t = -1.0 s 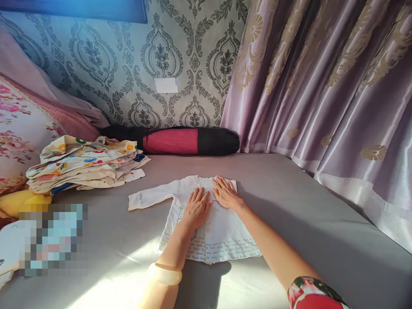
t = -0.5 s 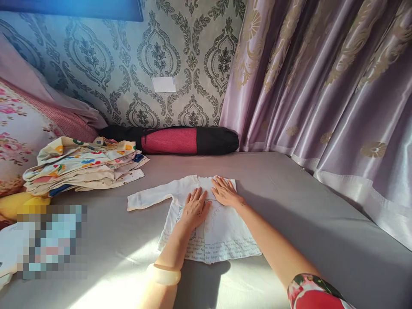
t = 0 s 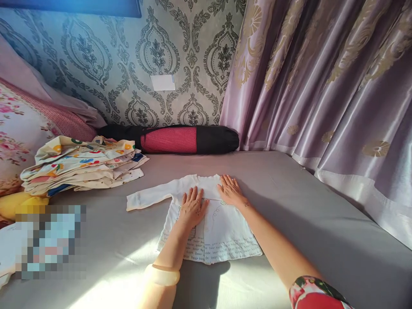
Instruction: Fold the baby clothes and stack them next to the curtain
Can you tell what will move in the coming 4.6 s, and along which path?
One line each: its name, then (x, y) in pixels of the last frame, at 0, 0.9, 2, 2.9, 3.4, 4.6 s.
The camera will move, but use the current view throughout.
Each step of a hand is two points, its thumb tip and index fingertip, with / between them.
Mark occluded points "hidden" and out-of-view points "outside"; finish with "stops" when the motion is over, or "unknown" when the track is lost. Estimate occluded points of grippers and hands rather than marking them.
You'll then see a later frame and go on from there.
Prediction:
left hand: (206, 201)/(202, 190) (167, 184)/(169, 182) (141, 194)/(137, 197) (149, 168)/(149, 169) (176, 167)/(176, 170) (190, 187)/(193, 180)
right hand: (219, 185)/(222, 177) (189, 185)/(193, 177) (185, 188)/(189, 179) (174, 190)/(181, 178) (199, 176)/(194, 174) (213, 183)/(210, 173)

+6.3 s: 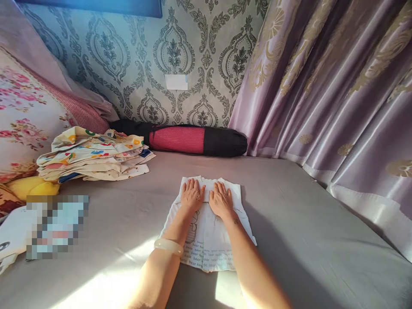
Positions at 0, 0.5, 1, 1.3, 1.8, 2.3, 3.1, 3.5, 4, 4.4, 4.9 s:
left hand: (203, 187)/(198, 180) (197, 185)/(191, 179) (198, 186)/(191, 180) (205, 203)/(203, 190) (206, 211)/(205, 196) (202, 242)/(203, 219) (187, 233)/(186, 214) (179, 229)/(179, 213) (172, 225)/(168, 215) (174, 247)/(176, 242) (170, 234)/(173, 228)
right hand: (212, 191)/(214, 183) (220, 187)/(225, 181) (221, 188)/(225, 182) (213, 200)/(213, 189) (211, 209)/(209, 195) (207, 233)/(209, 213) (226, 237)/(228, 217) (231, 235)/(234, 217) (251, 226)/(253, 219) (252, 249)/(254, 252) (253, 242)/(251, 238)

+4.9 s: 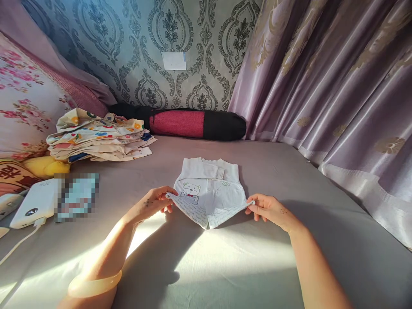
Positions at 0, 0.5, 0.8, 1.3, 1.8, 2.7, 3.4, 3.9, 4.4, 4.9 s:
white baby shirt with bear print: (210, 192) (210, 181) (212, 176) (211, 171) stops
left hand: (176, 200)/(178, 197) (186, 178)/(185, 177) (190, 169)/(189, 166) (191, 167)/(192, 161) (192, 171)/(195, 164) (207, 176)/(205, 167) (206, 175)/(202, 166) (208, 169)/(211, 163) (206, 170)/(203, 163) (192, 169)/(189, 162)
right hand: (248, 206)/(246, 205) (243, 184)/(242, 180) (239, 178)/(239, 171) (232, 175)/(231, 166) (232, 179)/(230, 168) (216, 165)/(215, 163) (218, 163)/(215, 162) (211, 170)/(210, 162) (216, 170)/(218, 163) (226, 172)/(230, 165)

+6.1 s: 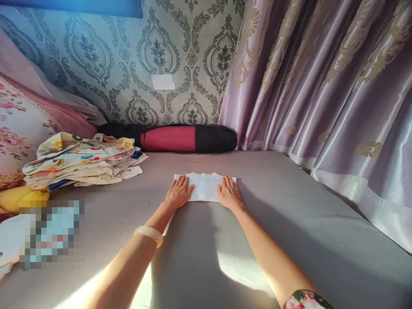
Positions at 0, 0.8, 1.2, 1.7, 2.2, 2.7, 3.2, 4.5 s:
left hand: (192, 186)/(188, 179) (204, 188)/(203, 180) (191, 186)/(191, 179) (180, 187)/(180, 184) (171, 187)/(174, 185) (170, 188)/(172, 184) (166, 186)/(169, 183) (188, 191)/(190, 183)
right hand: (219, 185)/(224, 178) (210, 186)/(211, 178) (200, 183)/(201, 175) (197, 184)/(200, 177) (187, 184)/(191, 176) (180, 184)/(185, 175) (176, 184)/(181, 176) (193, 187)/(193, 178)

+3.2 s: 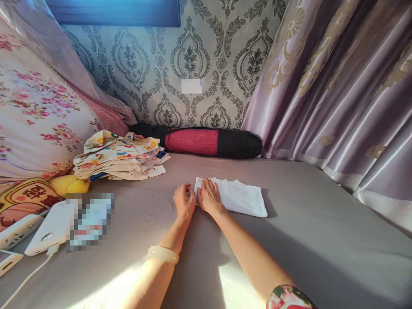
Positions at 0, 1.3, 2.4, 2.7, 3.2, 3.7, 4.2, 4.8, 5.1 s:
white baby shirt with bear print: (229, 197) (228, 196) (226, 196) (229, 196) (227, 196) (225, 197) (226, 196) (231, 175) (229, 196)
left hand: (189, 190)/(191, 187) (210, 197)/(212, 189) (215, 194)/(214, 187) (219, 189)/(215, 186) (209, 183)/(210, 186) (208, 184)/(207, 179) (205, 184)/(207, 181) (203, 168)/(204, 165) (198, 192)/(201, 190)
right hand: (199, 189)/(202, 180) (215, 194)/(215, 184) (236, 193)/(238, 185) (245, 194)/(250, 186) (250, 192)/(247, 192) (250, 191)/(247, 186) (252, 189)/(247, 186) (264, 177)/(255, 174) (265, 203)/(254, 200)

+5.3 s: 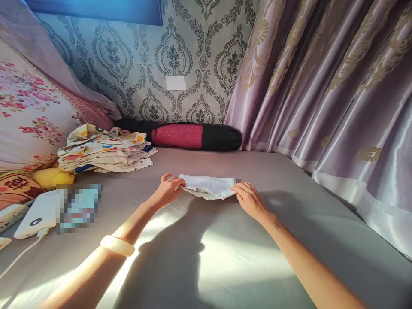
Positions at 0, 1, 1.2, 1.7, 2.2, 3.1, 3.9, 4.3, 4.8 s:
left hand: (179, 188)/(185, 187) (205, 188)/(205, 180) (206, 187)/(205, 180) (201, 185)/(196, 178) (197, 182)/(193, 176) (187, 182)/(184, 175) (204, 189)/(203, 181) (204, 188)/(203, 181) (178, 170)/(183, 173)
right hand: (239, 192)/(230, 192) (210, 187)/(208, 179) (209, 187)/(208, 178) (215, 187)/(216, 179) (219, 185)/(221, 177) (228, 184)/(232, 177) (210, 184)/(211, 177) (210, 185)/(211, 178) (199, 184)/(201, 177)

